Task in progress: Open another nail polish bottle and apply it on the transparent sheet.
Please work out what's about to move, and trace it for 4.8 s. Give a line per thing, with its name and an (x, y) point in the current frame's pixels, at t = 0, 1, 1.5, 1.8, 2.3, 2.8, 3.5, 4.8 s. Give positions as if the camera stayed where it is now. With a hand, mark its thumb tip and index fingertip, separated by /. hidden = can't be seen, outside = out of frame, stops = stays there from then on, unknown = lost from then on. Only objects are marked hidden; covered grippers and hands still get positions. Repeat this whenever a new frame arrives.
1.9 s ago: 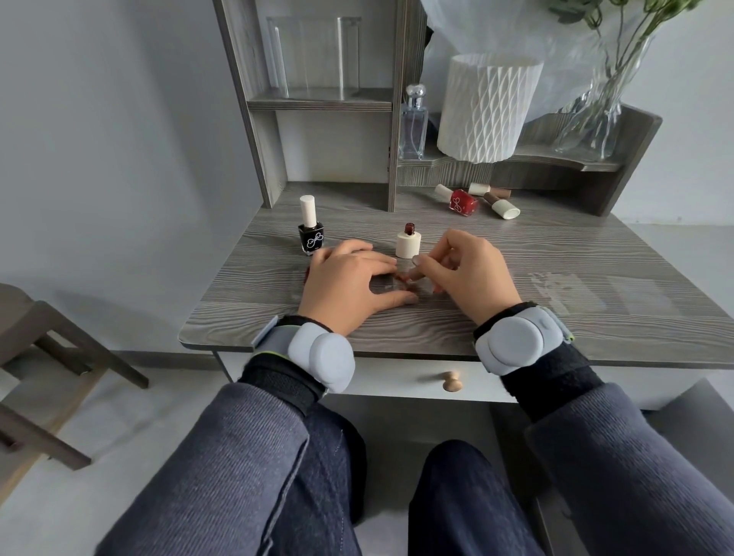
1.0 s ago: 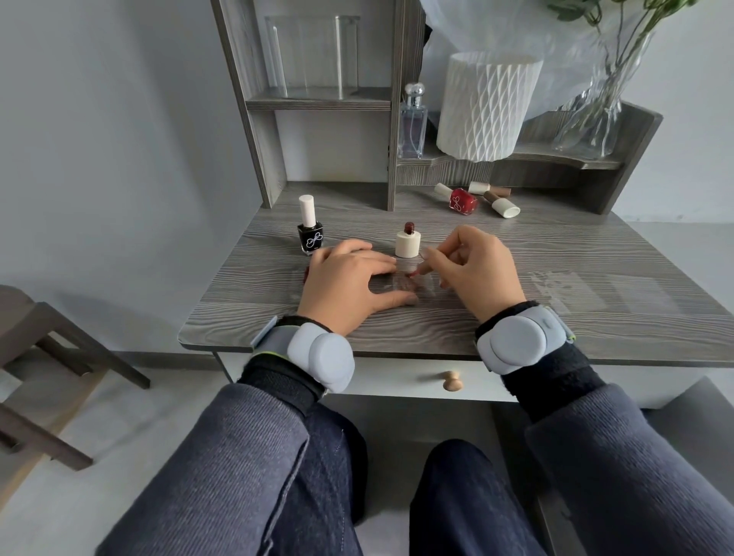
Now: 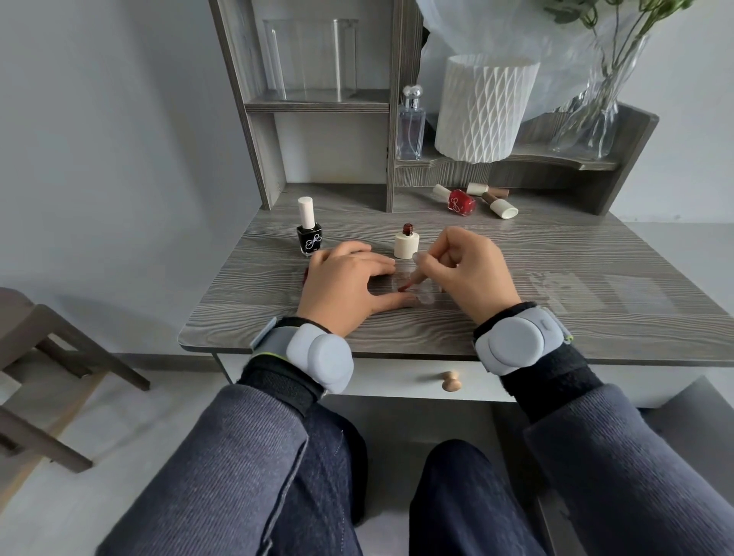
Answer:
brown nail polish brush cap: (419, 275) (437, 279) (451, 245) (452, 235) (455, 219) (440, 226) (443, 230) (434, 235)
left hand: (420, 296)/(400, 264) (419, 296)/(400, 264) (422, 291)/(397, 256) (391, 257)/(382, 265) (411, 239)/(394, 213) (415, 234)/(406, 228) (421, 240)/(424, 225) (415, 242)/(420, 228)
right hand: (420, 258)/(434, 266) (439, 263)/(449, 268) (461, 226)/(467, 240) (462, 216)/(467, 224) (465, 214)/(466, 214) (449, 226)/(451, 225) (446, 233)/(445, 222) (439, 240)/(437, 224)

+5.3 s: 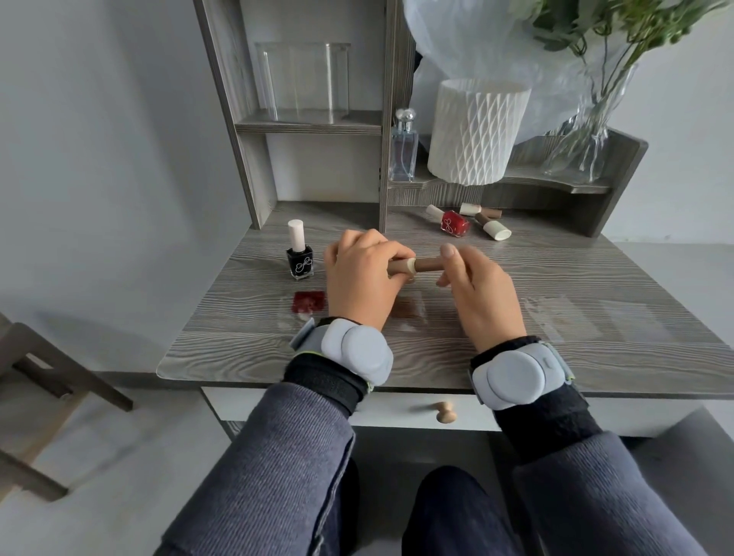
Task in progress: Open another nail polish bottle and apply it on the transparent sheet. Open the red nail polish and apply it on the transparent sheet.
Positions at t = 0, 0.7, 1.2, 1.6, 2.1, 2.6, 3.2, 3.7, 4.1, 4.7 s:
brown nail polish brush cap: (428, 265) (429, 268) (419, 243) (402, 243) stops
red nail polish bottle: (454, 224) (454, 224) (454, 224) (454, 224) (454, 224) (454, 224) (454, 224) (454, 224) (457, 215) (476, 234)
white nail polish brush cap: (435, 214) (435, 214) (435, 214) (435, 214) (435, 214) (435, 214) (435, 214) (435, 214) (437, 209) (455, 221)
left hand: (410, 267)/(411, 259) (412, 270)/(413, 263) (408, 260)/(401, 242) (407, 252)/(394, 252) (404, 255)/(389, 245) (418, 233)/(435, 219) (459, 225)/(470, 240) (462, 202)/(454, 218) (464, 197)/(461, 221) (472, 216)/(480, 238)
right hand: (442, 244)/(434, 269) (435, 258)/(441, 267) (436, 256)/(423, 255) (419, 271)/(405, 256) (417, 273)/(407, 256) (444, 256)/(437, 243) (470, 226)/(472, 210) (461, 215)/(466, 196) (458, 215)/(455, 212) (470, 238)/(473, 220)

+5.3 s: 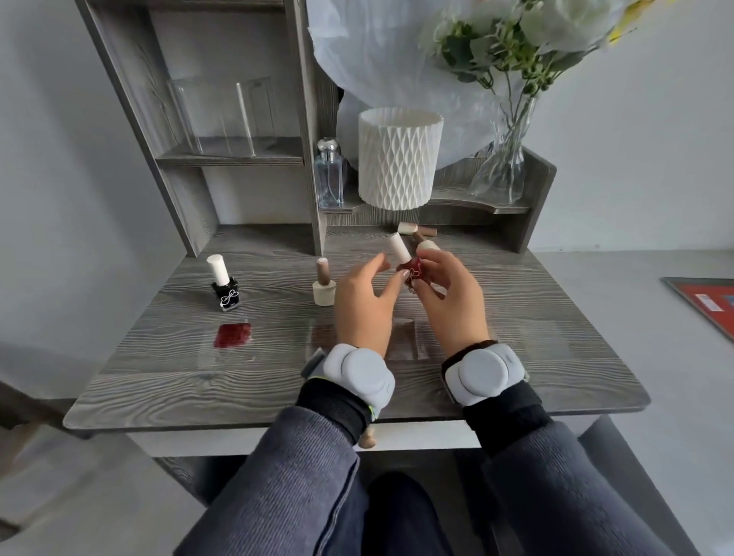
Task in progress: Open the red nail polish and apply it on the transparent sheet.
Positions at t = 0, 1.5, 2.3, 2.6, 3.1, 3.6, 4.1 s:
red nail polish bottle: (413, 273) (404, 292) (407, 290) (410, 289) (412, 292) (402, 288) (395, 287)
white nail polish brush cap: (397, 250) (430, 273) (429, 273) (432, 273) (447, 271) (439, 269) (419, 278)
left hand: (405, 268)/(386, 250) (417, 291)/(405, 283) (418, 291)/(409, 272) (421, 293)/(415, 271) (431, 294)/(413, 287) (422, 287)/(415, 274) (409, 286)/(403, 273)
right hand: (415, 281)/(417, 251) (409, 269)/(432, 276) (408, 267)/(433, 278) (409, 265)/(436, 277) (427, 260)/(433, 295) (420, 262)/(431, 290) (426, 257)/(440, 284)

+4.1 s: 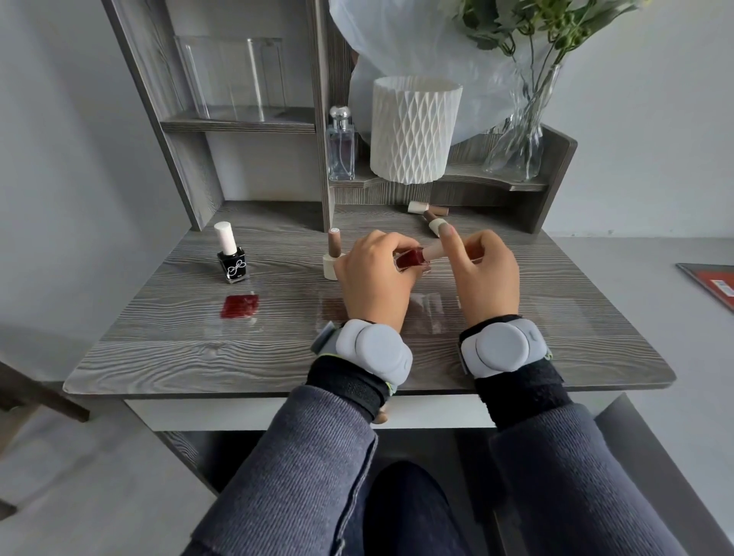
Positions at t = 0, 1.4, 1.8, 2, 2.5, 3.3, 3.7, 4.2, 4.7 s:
white nail polish brush cap: (435, 251) (427, 248) (440, 246) (437, 243) (442, 242) (456, 228) (462, 237) (442, 265) (442, 277)
left hand: (425, 257)/(419, 244) (418, 259)/(407, 246) (423, 259)/(417, 247) (424, 259)/(417, 247) (429, 264)/(422, 251) (417, 260)/(410, 249) (393, 259)/(385, 237) (402, 300)/(399, 282) (416, 315)/(406, 294)
right hand: (444, 225)/(457, 256) (428, 251)/(425, 229) (426, 239)/(446, 251) (427, 241)/(439, 240) (421, 242)/(446, 240) (449, 227)/(462, 221) (453, 233)/(470, 232) (428, 263)/(441, 263) (428, 276)/(449, 279)

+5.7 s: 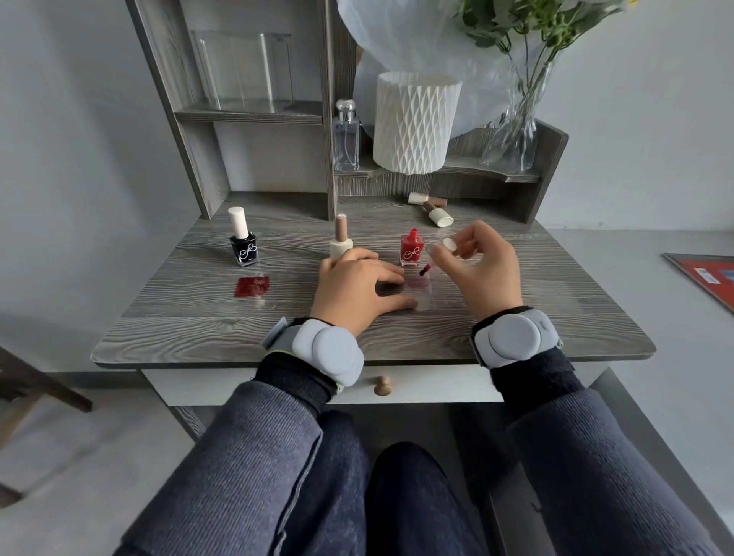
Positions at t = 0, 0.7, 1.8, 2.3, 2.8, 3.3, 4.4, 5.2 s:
white nail polish brush cap: (444, 249) (452, 247) (434, 265) (430, 263) (440, 262) (435, 258) (461, 244) (449, 260)
right hand: (430, 246)/(451, 250) (441, 244)/(459, 248) (421, 265)/(432, 267) (421, 258)/(422, 261) (428, 260)/(433, 263) (419, 256)/(435, 261) (447, 237)/(462, 245) (434, 258)/(449, 263)

